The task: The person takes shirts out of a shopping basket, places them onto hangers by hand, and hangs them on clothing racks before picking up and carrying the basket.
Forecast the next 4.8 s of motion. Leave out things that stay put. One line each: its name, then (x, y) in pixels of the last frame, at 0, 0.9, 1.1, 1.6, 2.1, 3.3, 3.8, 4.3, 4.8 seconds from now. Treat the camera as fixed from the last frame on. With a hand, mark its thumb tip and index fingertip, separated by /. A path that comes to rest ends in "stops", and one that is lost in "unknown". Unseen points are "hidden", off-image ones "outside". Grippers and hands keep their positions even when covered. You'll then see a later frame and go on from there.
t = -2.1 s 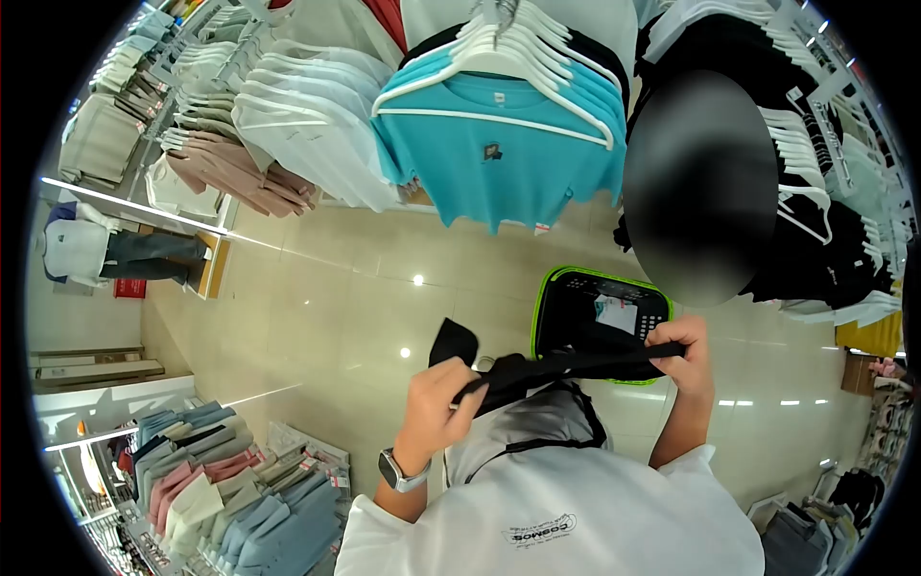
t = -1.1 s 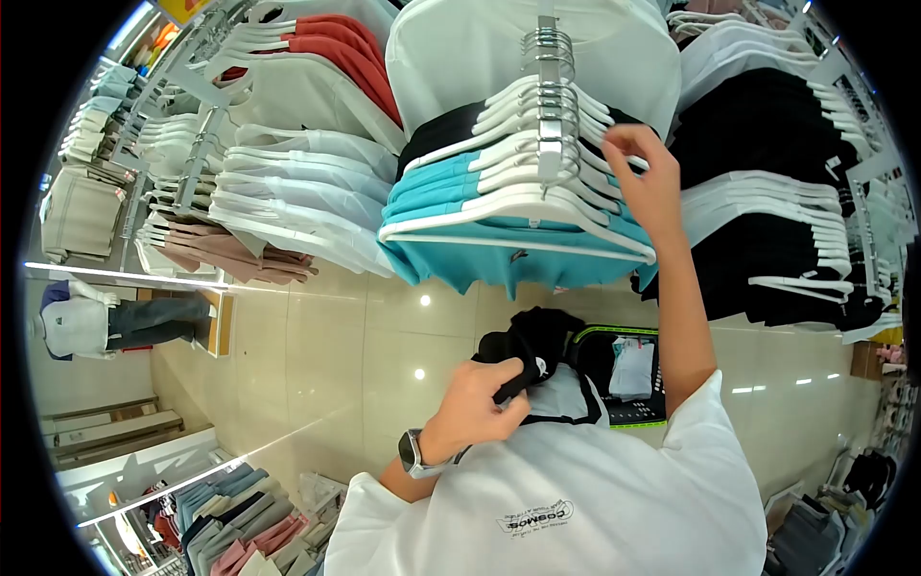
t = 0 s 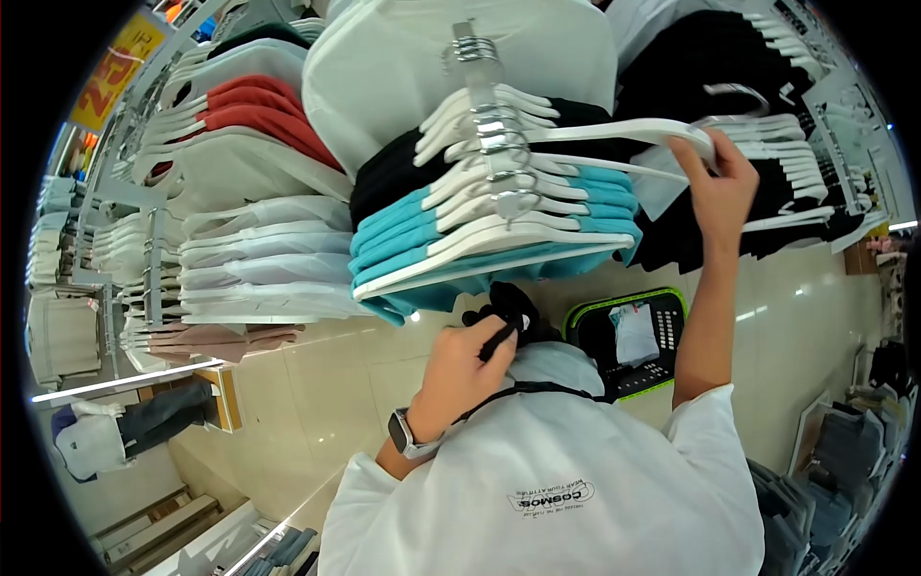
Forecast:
black T-shirt: (507, 315) (538, 313) (547, 314) (561, 314) (565, 306) (551, 352) (553, 356) (545, 337) (546, 349)
white plastic hanger: (640, 144) (651, 304) (627, 303) (594, 320) (590, 307) (514, 342) (492, 336) (514, 358) (541, 326)
left hand: (510, 339)/(508, 334) (532, 337)/(527, 340) (546, 332)/(538, 335) (567, 341)/(552, 328) (573, 333)/(553, 329) (465, 351)/(444, 346) (467, 341)/(443, 344) (524, 375)/(476, 359) (483, 339)/(460, 336)
right hand: (669, 139)/(683, 141) (696, 296)/(708, 277) (643, 298)/(660, 279) (598, 317)/(611, 305) (583, 360)/(587, 328) (683, 293)/(660, 276) (670, 335)/(665, 317) (635, 325)/(626, 305) (620, 332)/(625, 317)

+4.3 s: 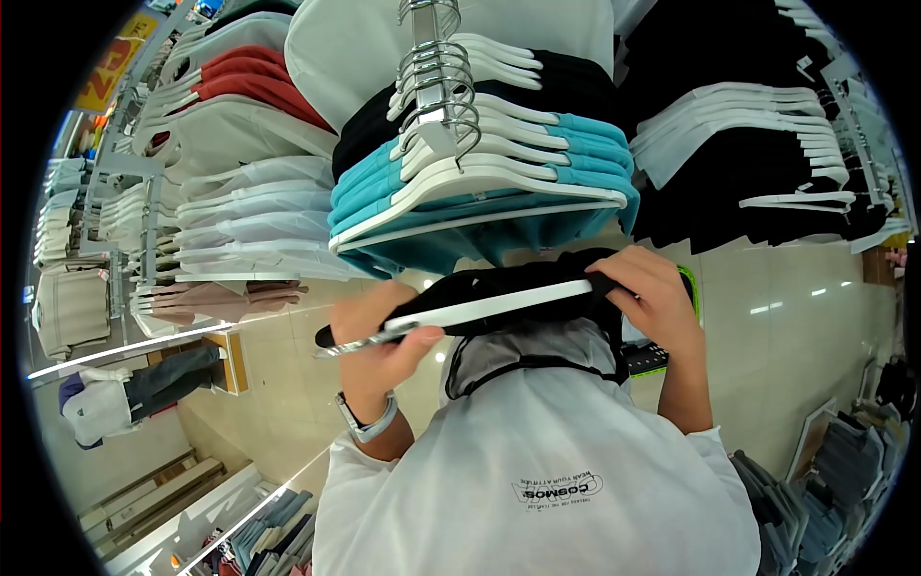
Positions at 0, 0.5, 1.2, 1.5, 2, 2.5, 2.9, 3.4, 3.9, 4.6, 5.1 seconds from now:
black T-shirt: (497, 291) (503, 306) (571, 274) (654, 265) (725, 218) (702, 192) (461, 151) (429, 156) (462, 161) (510, 130) (515, 120)
white plastic hanger: (460, 312) (495, 278) (596, 232) (683, 224) (740, 137) (661, 115) (471, 110) (425, 92) (462, 108) (481, 97) (481, 97)
white plastic hanger: (472, 194) (472, 194) (472, 194) (474, 195) (478, 198) (478, 224) (475, 217) (474, 209) stops
bunch of turquoise T-shirts on hangers: (482, 177) (482, 177) (482, 177) (480, 165) (486, 177) (485, 213) (483, 213) (487, 203) stops
left hand: (456, 328)/(414, 309) (428, 289)/(411, 287) (453, 255)/(414, 226) (483, 191)/(418, 109) (463, 194)/(463, 118) (457, 202)/(450, 118) (449, 203)/(431, 103) (356, 170)/(353, 159) (349, 199)/(351, 195) (350, 244)/(345, 236) (341, 279)/(347, 283)
right hand: (614, 289)/(601, 264) (594, 295)/(600, 277) (673, 267)/(689, 255) (743, 277)/(751, 281) (799, 206)/(805, 211) (748, 132)/(756, 115) (570, 114)/(577, 100) (538, 119)/(551, 111) (595, 133)/(596, 129) (636, 176)/(636, 166) (659, 200)/(660, 195)

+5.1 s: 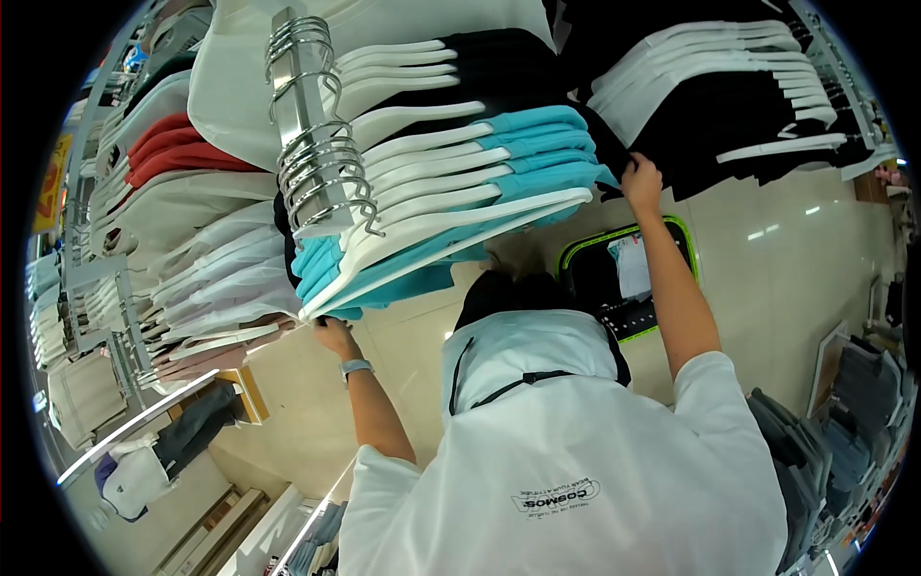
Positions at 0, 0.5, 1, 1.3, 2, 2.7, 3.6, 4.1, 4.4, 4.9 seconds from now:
black T-shirt: (453, 112) (475, 56) (475, 56) (475, 56) (475, 56) (475, 56) (475, 56) (475, 56) (475, 56) hidden
turquoise T-shirt: hidden hidden hidden hidden (622, 253) (622, 253) (647, 311) (609, 384) (576, 393) (527, 426)
white T-shirt: (632, 268) (632, 268) (632, 268) (632, 268) (644, 265) (609, 274) (594, 279) stops
left hand: (323, 311)/(330, 312) (486, 331)/(488, 336) (553, 351)/(549, 354) (591, 363)/(584, 364) (614, 287)/(612, 282) (604, 270)/(599, 271) (643, 323)/(640, 318) (597, 403)/(593, 378) (545, 406)/(533, 385) (496, 445)/(504, 423)
right hand: (629, 162)/(629, 156) (587, 344)/(589, 349) (604, 382)/(604, 390) (622, 377)/(619, 380) (641, 278)/(645, 273) (613, 291)/(608, 286) (630, 347)/(635, 344) (645, 385)/(639, 367) (608, 419)/(608, 398) (518, 498)/(517, 488)

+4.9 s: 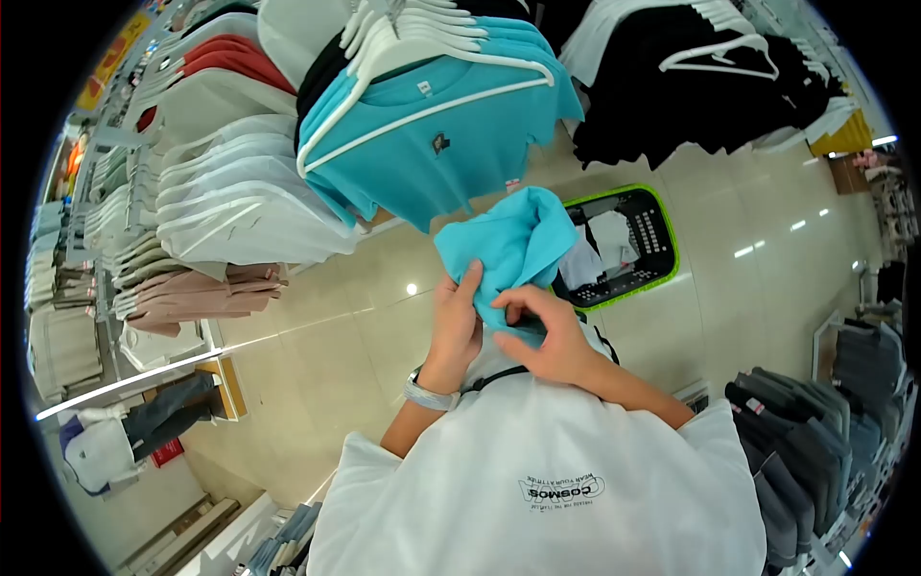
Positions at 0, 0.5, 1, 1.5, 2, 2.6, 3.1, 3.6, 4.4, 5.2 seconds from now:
turquoise T-shirt: (509, 249) (505, 272) (470, 267) (499, 306) (531, 236) (545, 279) (490, 295) (481, 266) (395, 246) (358, 174)
white plastic hanger: (414, 79) (414, 79) (414, 79) (414, 79) (414, 79) (414, 79) (414, 79) (414, 79) (414, 79) (414, 99)
left hand: (475, 260)/(484, 247) (446, 257)/(453, 240) (378, 232)/(382, 218) (437, 246)/(442, 219) (486, 277)/(471, 257) (512, 329)/(494, 311) (463, 296)/(454, 275) (380, 276)/(385, 262) (314, 271)/(302, 265) (331, 181)/(328, 194)
right hand: (504, 337)/(502, 306) (558, 262)/(559, 244) (553, 331)/(542, 292) (518, 261)/(511, 240) (584, 211)/(573, 208) (578, 283)/(586, 236) (512, 263)/(515, 269) (513, 217)/(534, 219) (489, 199)/(484, 196) (427, 47)/(419, 26)

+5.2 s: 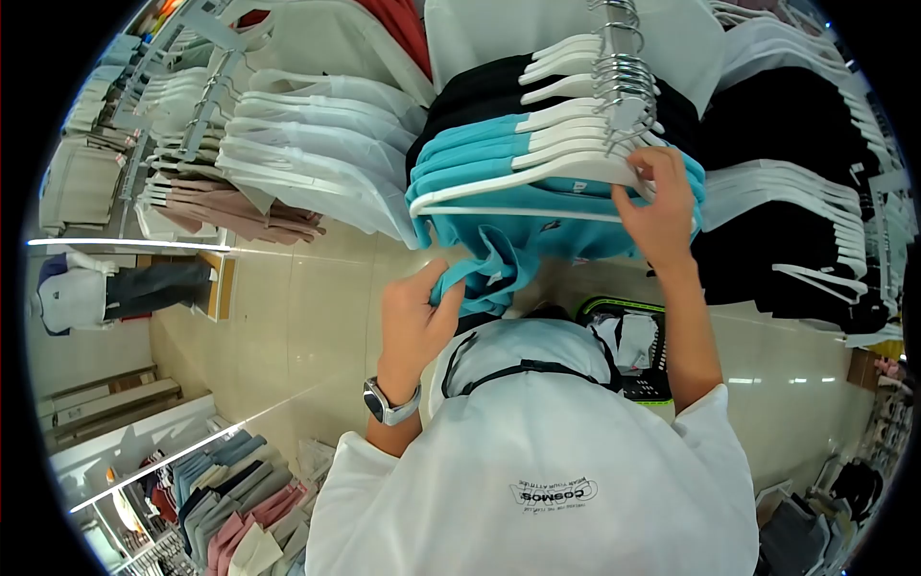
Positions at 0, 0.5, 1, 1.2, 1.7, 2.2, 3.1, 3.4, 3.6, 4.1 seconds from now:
turquoise T-shirt: (484, 274) (447, 267) (485, 266) (514, 270) (532, 289) (530, 286) (542, 294) (543, 298) (553, 302) (569, 289)
white plastic hanger: (561, 184) (610, 213) (620, 254) (622, 259) (606, 270) (604, 252) (529, 253) (529, 262) (524, 268) (572, 266)
left hand: (458, 280)/(448, 290) (404, 248)/(401, 245) (450, 276)/(448, 270) (491, 280)/(480, 277) (567, 288)/(547, 278) (554, 279)/(540, 262) (478, 263)/(458, 255) (466, 268)/(450, 260) (486, 267)/(470, 262) (560, 271)/(538, 259)
right hand: (625, 182)/(636, 159) (674, 206)/(689, 192) (689, 247)/(703, 232) (672, 260)/(684, 243) (634, 272)/(646, 249) (534, 357)/(532, 319) (742, 270)/(709, 249) (727, 281)/(725, 267) (728, 289)/(725, 275) (664, 295)/(665, 276)

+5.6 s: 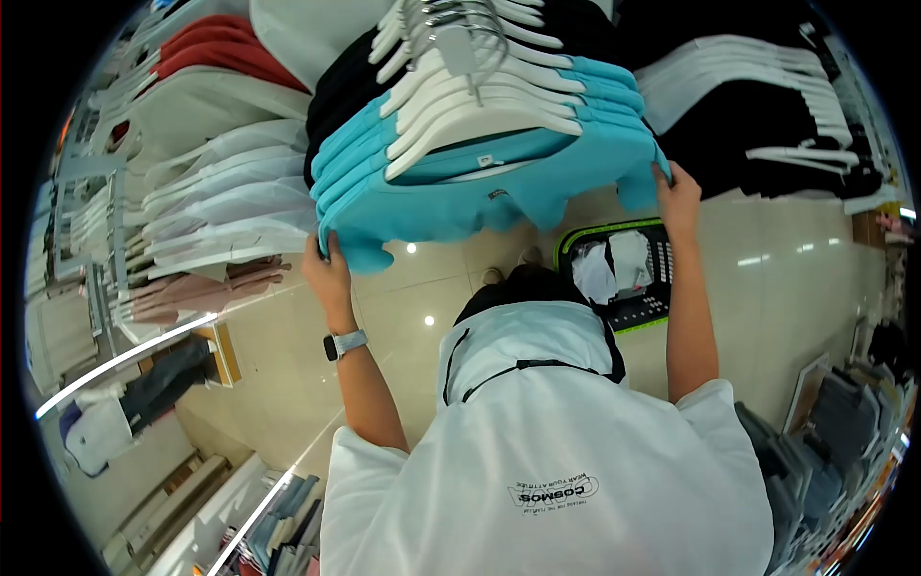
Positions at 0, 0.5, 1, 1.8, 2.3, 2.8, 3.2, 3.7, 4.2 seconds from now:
white T-shirt: (593, 272) (593, 272) (593, 272) (601, 271) (631, 304) (628, 398) (521, 387) (370, 408) (329, 416)
left hand: (331, 231)/(327, 231) (385, 279)/(382, 291) (528, 333)/(523, 332) (597, 293)/(588, 287) (623, 309)/(617, 306) (588, 422)/(598, 411) (488, 455)/(464, 410) (345, 423)/(347, 410) (275, 417)/(284, 404)
right hand: (656, 165)/(661, 164) (615, 301)/(615, 297) (595, 361)/(596, 365) (594, 293)/(600, 290) (611, 331)/(612, 327) (637, 381)/(651, 362) (504, 396)/(505, 373) (370, 412)/(373, 397) (362, 420)/(352, 396)

